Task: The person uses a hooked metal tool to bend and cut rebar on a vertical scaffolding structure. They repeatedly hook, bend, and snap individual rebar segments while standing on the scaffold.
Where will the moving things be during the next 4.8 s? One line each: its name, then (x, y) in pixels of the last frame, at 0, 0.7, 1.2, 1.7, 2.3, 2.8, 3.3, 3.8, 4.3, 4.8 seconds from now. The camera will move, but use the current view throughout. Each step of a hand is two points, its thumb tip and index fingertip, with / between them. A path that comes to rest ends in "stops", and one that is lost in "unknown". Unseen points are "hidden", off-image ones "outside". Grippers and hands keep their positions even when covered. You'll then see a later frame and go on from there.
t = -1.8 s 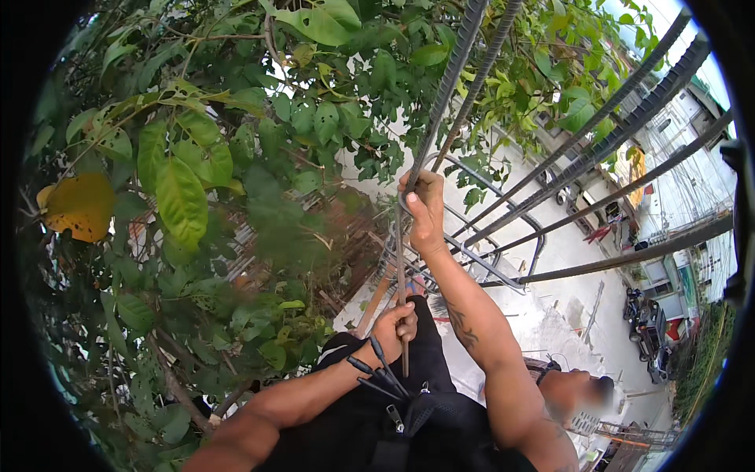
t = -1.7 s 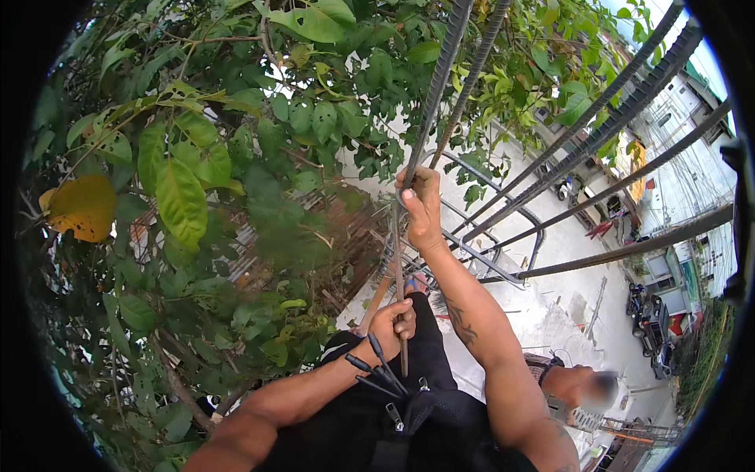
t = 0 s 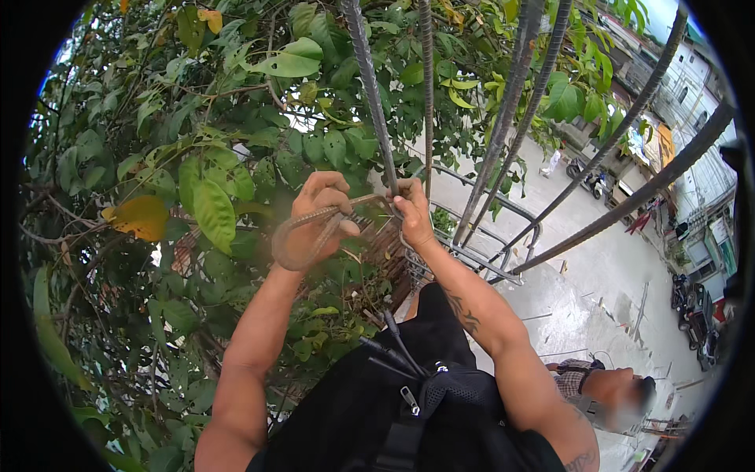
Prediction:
hooked rebar tool with loop handle: (336, 209) (360, 128) (382, 142) (398, 157) (405, 192) (403, 213) (364, 176) (374, 255) (409, 273) (418, 288)
left hand: (360, 217)/(344, 204) (358, 88)/(363, 113) (376, 111)/(379, 123) (394, 139)/(396, 146) (400, 176)/(400, 180) (401, 196)/(397, 207) (347, 135)/(355, 147) (369, 259)/(370, 248) (406, 282)/(410, 261) (385, 220)/(377, 198)
right hand: (397, 197)/(395, 187) (401, 194)/(404, 183) (396, 195)/(404, 182) (395, 195)/(403, 180) (396, 195)/(405, 180) (395, 195)/(405, 181) (394, 193)/(405, 179) (392, 191)/(402, 177) (415, 280)/(421, 265) (447, 310)/(447, 303)

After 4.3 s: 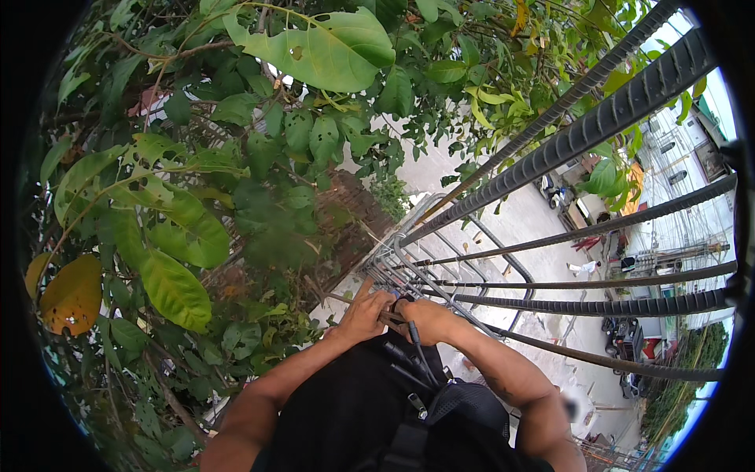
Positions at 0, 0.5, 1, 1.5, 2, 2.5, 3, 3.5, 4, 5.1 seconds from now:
hooked rebar tool with loop handle: (389, 315) (394, 326) (425, 345) (432, 369) (440, 380) (471, 396) (488, 395) (569, 405) (609, 458) (353, 283)
thin looped silver tie wire: hidden hidden hidden hidden hidden hidden hidden hidden (400, 300) (383, 322)
left hand: (383, 319)/(392, 300) (380, 266)/(376, 240) (382, 261)/(377, 258) (385, 267)/(408, 246) (379, 261)/(401, 245) (384, 260)/(399, 246) (388, 259)/(397, 238) (407, 303)/(397, 291) (394, 306)/(390, 314) (393, 346)/(380, 324)
right hand: (399, 330)/(405, 311) (422, 356)/(421, 346) (458, 374)/(458, 361) (464, 413)/(464, 405) (455, 428)/(454, 419) (470, 446)/(472, 440) (476, 411)/(474, 411) (556, 393)/(551, 396) (604, 447)/(592, 434) (392, 338)/(398, 327)

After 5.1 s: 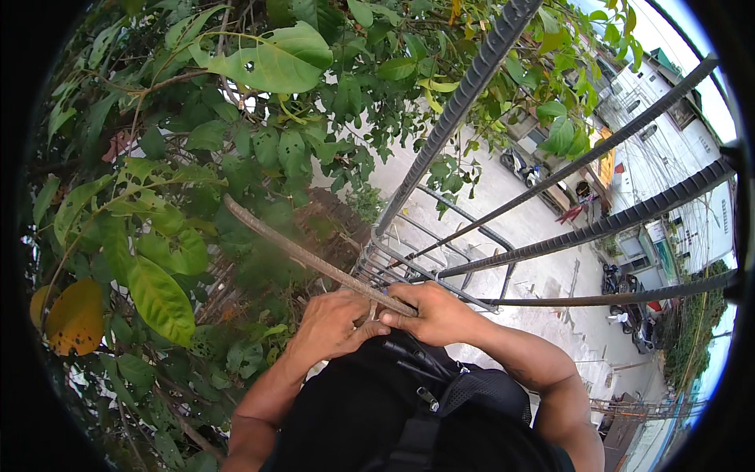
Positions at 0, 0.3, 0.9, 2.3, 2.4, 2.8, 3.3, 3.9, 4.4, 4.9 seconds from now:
hooked rebar tool with loop handle: (336, 275) (353, 268) (343, 270) (342, 273) (341, 274) (342, 267) (332, 280) (331, 313) (339, 261) (358, 281)
thin looped silver tie wire: (373, 309) (372, 309) (349, 293) (353, 301) (356, 304) (344, 318) (335, 334) (323, 340) (331, 304) (248, 262)
left hand: (386, 329)/(370, 312) (376, 329)/(375, 297) (348, 305)/(351, 284) (344, 298)/(340, 294) (345, 300)/(338, 300) (347, 325)/(330, 319) (339, 350)/(319, 340) (318, 343)/(296, 340) (300, 295)/(329, 305) (250, 272)/(272, 288)
right hand: (383, 320)/(387, 311) (375, 321)/(382, 318) (382, 310)/(397, 302) (376, 311)/(378, 305) (378, 308)/(379, 306) (359, 313)/(369, 314) (349, 320)/(372, 327) (343, 337)/(352, 351) (341, 310)/(339, 323) (384, 316)/(388, 305)

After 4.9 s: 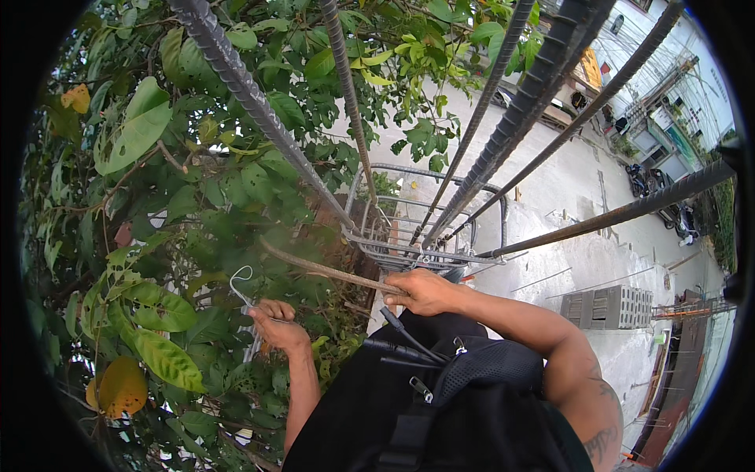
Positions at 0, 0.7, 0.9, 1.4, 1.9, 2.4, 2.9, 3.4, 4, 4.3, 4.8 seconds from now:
hooked rebar tool with loop handle: (352, 278) (460, 288) (452, 272) (463, 257) (464, 305) (484, 288) (494, 262) (492, 253) (510, 242) (517, 242) (519, 219)
thin looped silver tie wire: (245, 297) (324, 177) (321, 177) (328, 178) (336, 179) (327, 176) (318, 193) (341, 210) (379, 237) (382, 207) (367, 174)
left hand: (250, 305)/(275, 312) (322, 182)/(328, 202) (318, 180)/(326, 201) (324, 179)/(330, 201) (333, 181)/(333, 198) (319, 183)/(333, 193) (327, 194)/(339, 208) (352, 182)/(354, 194) (370, 250)/(390, 264) (376, 201)/(392, 201) (361, 181)/(380, 187)
right hand: (386, 304)/(390, 291) (455, 323)/(452, 302) (440, 298)/(440, 276) (455, 298)/(455, 275) (485, 350)/(486, 338) (486, 343)/(492, 333) (485, 294)/(484, 289) (487, 266)/(481, 272) (486, 281)/(494, 281) (495, 280)/(503, 278) (517, 264)/(512, 252)

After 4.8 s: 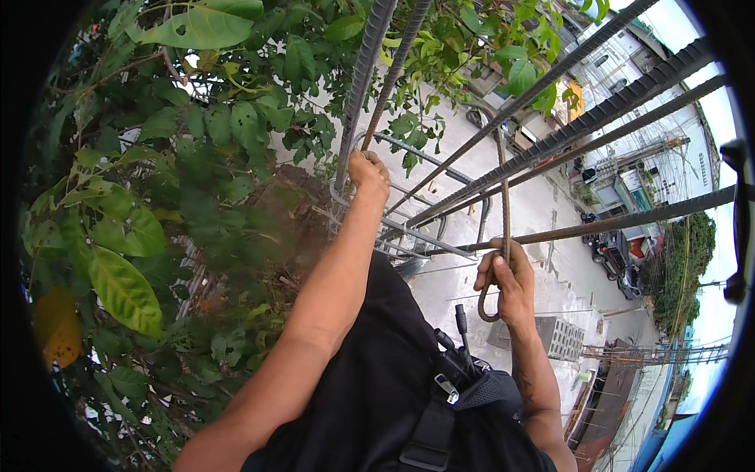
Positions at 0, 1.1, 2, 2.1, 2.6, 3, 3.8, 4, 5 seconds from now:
hooked rebar tool with loop handle: (506, 218) (456, 189) (459, 194) (458, 194) (457, 187) (460, 187) (445, 213) (443, 215) (439, 224)
thin looped silver tie wire: (361, 144) hidden (376, 150) (375, 151) (370, 149) (380, 145) (378, 148) (379, 148) (376, 155)
left hand: (353, 150)/(371, 160) (358, 154)/(370, 164) (391, 151)/(399, 151) (391, 150)/(399, 150) (380, 153)/(392, 156) (389, 144)/(400, 144) (368, 150)/(389, 143) (368, 153)/(386, 143) (379, 156)/(381, 149)
right hand: (498, 259)/(492, 247) (474, 229)/(477, 220) (463, 237)/(466, 236) (463, 237)/(466, 237) (466, 227)/(465, 231) (467, 224)/(467, 225) (475, 236)/(480, 223) (478, 239)/(481, 227) (477, 247)/(489, 246)

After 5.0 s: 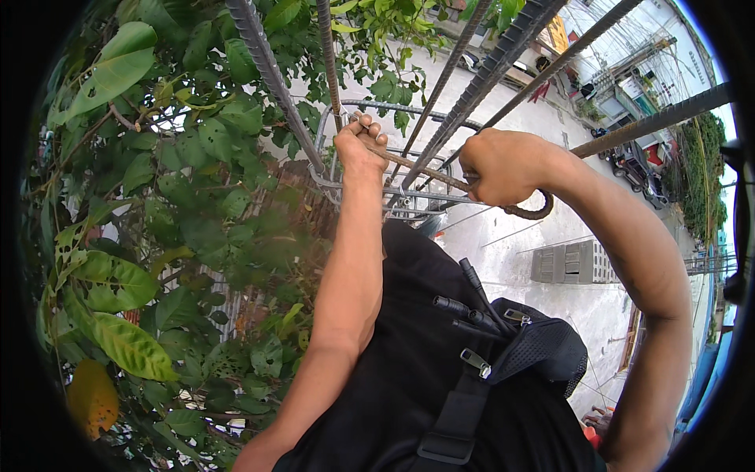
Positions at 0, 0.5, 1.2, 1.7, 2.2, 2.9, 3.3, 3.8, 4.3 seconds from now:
hooked rebar tool with loop handle: (434, 175) (428, 174) (430, 191) (422, 194) (427, 187) (423, 196) (426, 164) (439, 145) (437, 153)
left hand: (357, 123)/(356, 115) (364, 106)/(364, 110) (366, 111)/(362, 129) (359, 124)/(362, 128) (352, 123)/(358, 123) (341, 116)/(355, 109) (354, 130)/(359, 124) (317, 111)/(350, 120) (319, 117)/(348, 114)
right hand: (484, 189)/(498, 185) (486, 195)/(492, 191) (486, 243)/(465, 228) (456, 257)/(455, 230) (460, 254)/(453, 218) (432, 248)/(418, 246) (473, 220)/(475, 209) (497, 204)/(495, 204) (499, 190)/(500, 165)

